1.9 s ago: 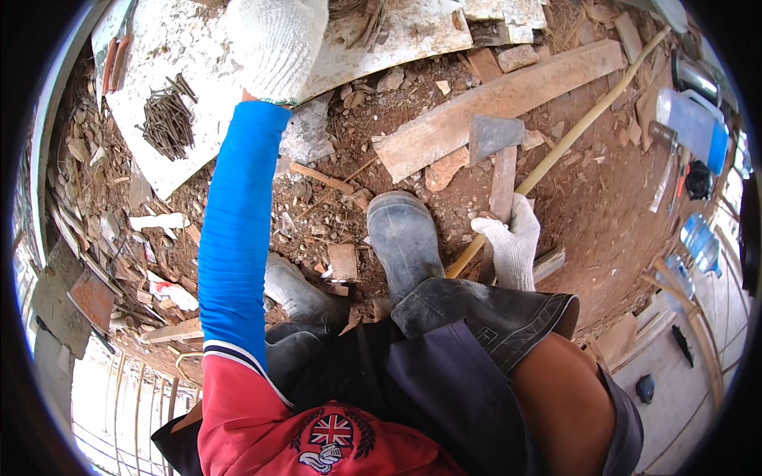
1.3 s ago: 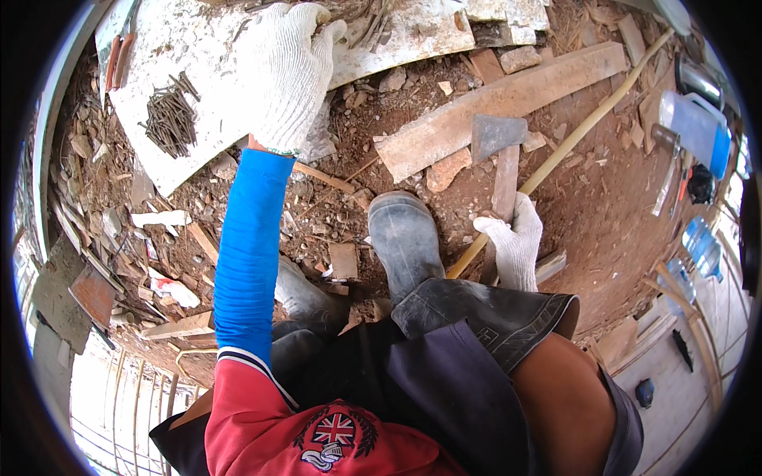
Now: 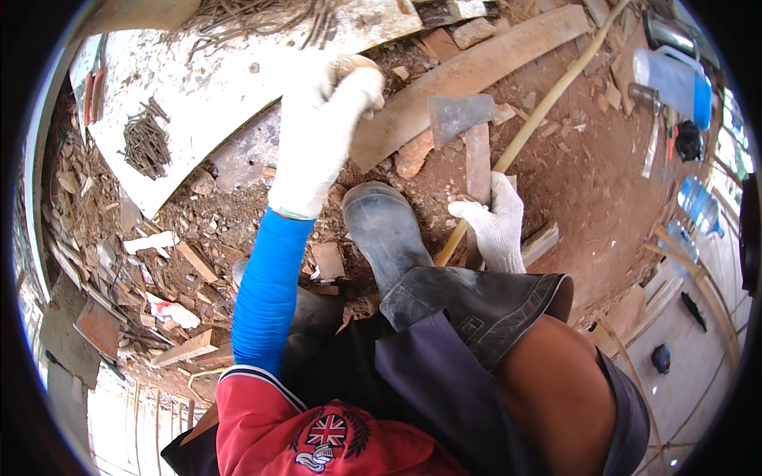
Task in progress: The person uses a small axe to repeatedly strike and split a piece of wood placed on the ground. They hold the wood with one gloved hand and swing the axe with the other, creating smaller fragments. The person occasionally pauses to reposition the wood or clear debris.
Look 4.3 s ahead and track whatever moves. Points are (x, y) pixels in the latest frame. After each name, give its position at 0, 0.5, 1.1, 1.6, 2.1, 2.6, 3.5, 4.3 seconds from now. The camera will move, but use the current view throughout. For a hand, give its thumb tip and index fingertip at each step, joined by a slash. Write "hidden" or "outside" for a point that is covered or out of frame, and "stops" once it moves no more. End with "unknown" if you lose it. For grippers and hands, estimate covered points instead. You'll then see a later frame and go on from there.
small axe with wooden handle: (477, 155) (500, 154) (532, 135) (473, 130) (473, 132) (494, 138) (487, 135) (482, 135)
left hand: (371, 77)/(373, 79) (436, 104)/(449, 84) (413, 145)/(416, 90) (418, 142)/(414, 89) (435, 146)/(416, 85) (433, 143)/(412, 80) (436, 151)/(416, 86) (440, 155)/(423, 96)
right hand: (450, 201)/(467, 185) (469, 197)/(487, 184) (502, 181)/(503, 146) (458, 180)/(480, 144) (464, 178)/(493, 139) (465, 172)/(498, 137) (469, 175)/(491, 146) (460, 181)/(487, 153)

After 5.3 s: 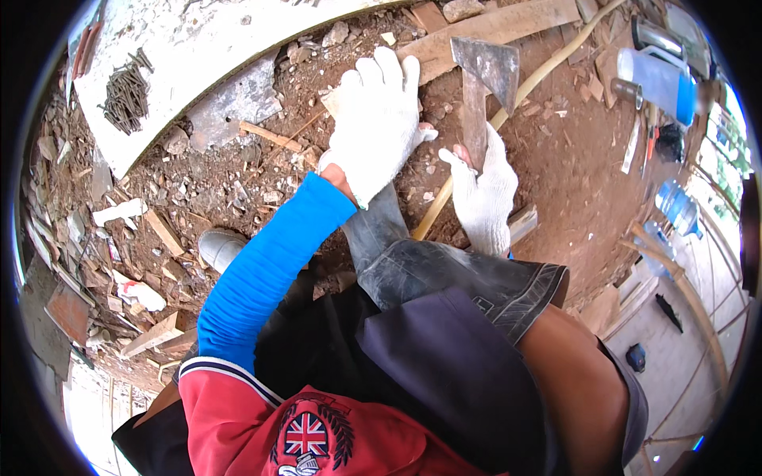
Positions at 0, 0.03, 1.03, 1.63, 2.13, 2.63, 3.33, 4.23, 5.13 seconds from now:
small axe with wooden handle: (474, 108) (474, 108) (457, 100) (464, 102) (476, 99) (483, 101) (473, 108) (482, 114) (470, 107)
rusty nail: hidden hidden hidden hidden hidden hidden outside (441, 59) (436, 59)
left hand: (425, 125)/(410, 60) (425, 125)/(409, 59) (419, 119)/(409, 61) (422, 121)/(412, 62) (421, 87)/(411, 68) (248, 29)/(231, 39) (306, 1)/outside (426, 66)/(424, 55) (405, 104)/(412, 54)
right hand: (450, 149)/(476, 120) (451, 150)/(478, 120) (443, 147)/(471, 116) (447, 151)/(473, 122) (451, 146)/(475, 118) (454, 151)/(475, 124) (443, 156)/(466, 131) (451, 159)/(473, 139) (442, 150)/(469, 130)

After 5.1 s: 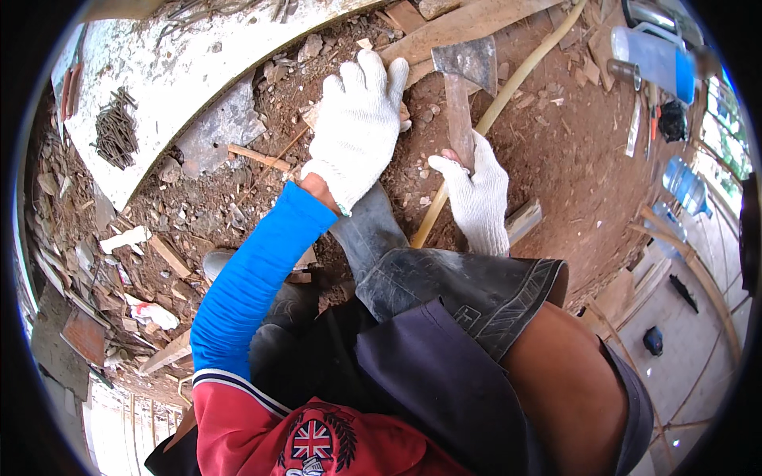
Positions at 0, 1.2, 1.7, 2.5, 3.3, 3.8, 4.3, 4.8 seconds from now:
small axe with wooden handle: (457, 109) (451, 102) (467, 108) (464, 103) (447, 98) (473, 97) (477, 112) (454, 99)
left hand: (390, 114)/(390, 62) (377, 107)/(397, 58) (397, 112)/(397, 61) (388, 108)/(400, 63) (410, 114)/(398, 55) (391, 111)/(400, 59) (404, 121)/(393, 65) (394, 109)/(401, 63)
right hand: (432, 158)/(459, 133) (435, 142)/(463, 113) (443, 155)/(471, 124) (438, 147)/(467, 120) (429, 146)/(458, 113) (447, 144)/(474, 117) (443, 155)/(475, 122) (443, 142)/(469, 115)

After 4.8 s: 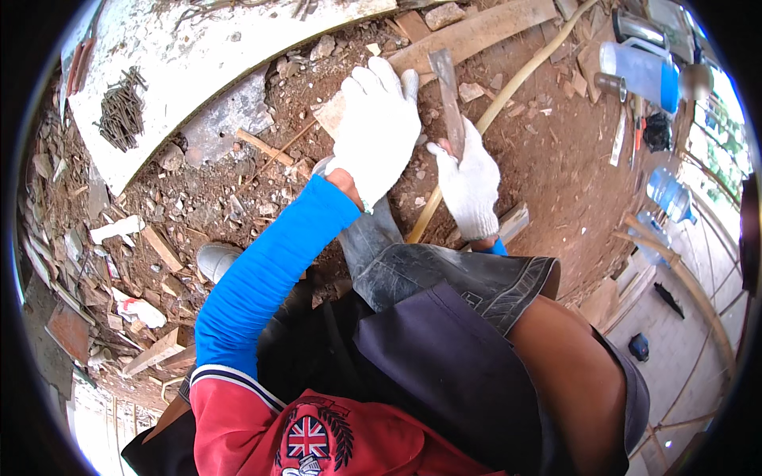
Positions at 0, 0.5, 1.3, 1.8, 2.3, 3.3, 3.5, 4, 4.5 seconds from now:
small axe with wooden handle: (450, 105) (466, 113) (466, 117) (468, 107) (469, 103) (448, 100) (443, 95) (432, 93) (434, 96)
left hand: (395, 111)/(404, 69) (413, 123)/(404, 74) (414, 126)/(405, 75) (423, 83)/(405, 75) (184, 51)/(166, 67) (241, 37)/(227, 41) (153, 68)/(140, 83) outside outside
right hand: (438, 145)/(463, 121) (440, 157)/(467, 130) (441, 155)/(471, 127) (440, 154)/(466, 129) (442, 148)/(465, 125) (422, 151)/(445, 123) (418, 146)/(440, 121) (410, 145)/(432, 118) (410, 149)/(435, 120)

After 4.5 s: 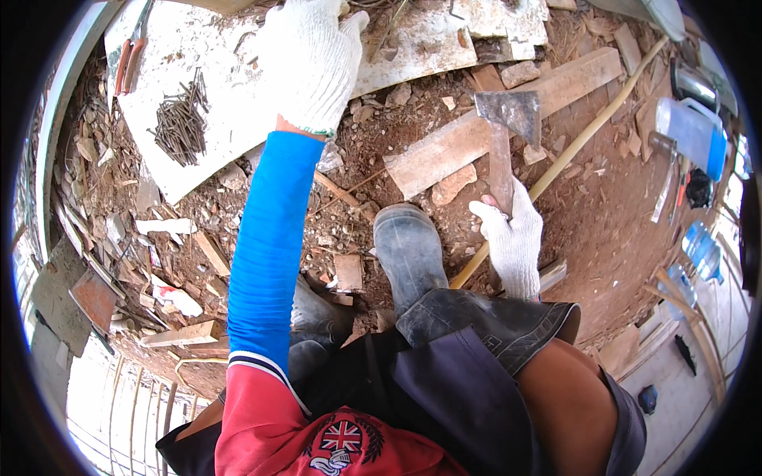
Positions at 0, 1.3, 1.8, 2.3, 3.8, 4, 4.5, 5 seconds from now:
small axe with wooden handle: (500, 154) (504, 159) (524, 175) (512, 182) (511, 184) (498, 165) (515, 173) (526, 172)
left hand: (354, 18)/(337, 14) (374, 15)/(355, 15) (480, 148)/(473, 141) (454, 181)/(465, 132) (469, 184)/(467, 132) (459, 180)/(463, 131) (481, 183)/(467, 126) (479, 158)/(474, 137)
right hand: (471, 204)/(497, 176) (475, 208)/(496, 183) (490, 220)/(511, 198) (483, 227)/(501, 203) (489, 219)/(519, 189) (484, 208)/(513, 181) (489, 219)/(517, 190) (498, 211)/(525, 187)

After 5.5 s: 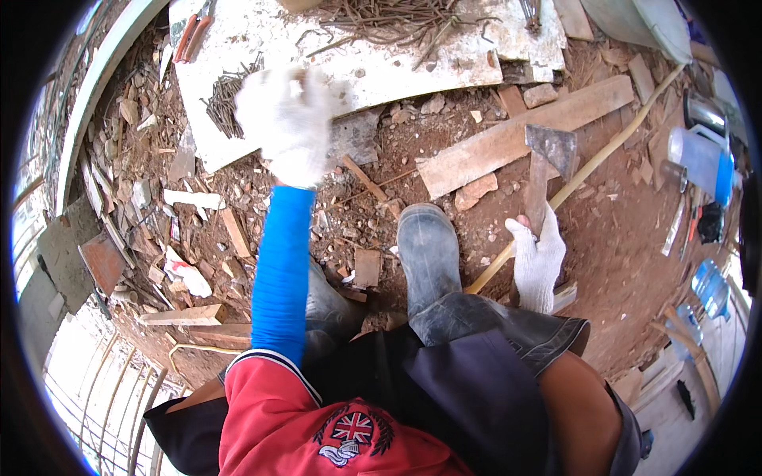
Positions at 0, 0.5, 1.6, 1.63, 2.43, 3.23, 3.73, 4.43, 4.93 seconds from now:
small axe with wooden handle: (538, 180) (532, 176) (503, 164) (506, 166) (499, 160) (504, 163) (549, 192) (542, 185) (534, 183)
long rusty nail: hidden hidden hidden hidden hidden (401, 41) (505, 140) stops
left hand: (319, 73)/(303, 74) (341, 38)/(323, 31) (310, 45)/(314, 35) (314, 44)/(319, 35) (349, 2)/(337, 6) (369, 58)/(393, 72) (489, 151)/(482, 142) (492, 194)/(485, 129) (481, 192)/(487, 140)
right hand: (512, 222)/(535, 198) (506, 217)/(529, 193) (483, 209)/(502, 183) (485, 210)/(503, 184) (479, 206)/(500, 179) (482, 208)/(504, 183) (517, 229)/(537, 211) (514, 224)/(534, 205) (509, 223)/(536, 200)

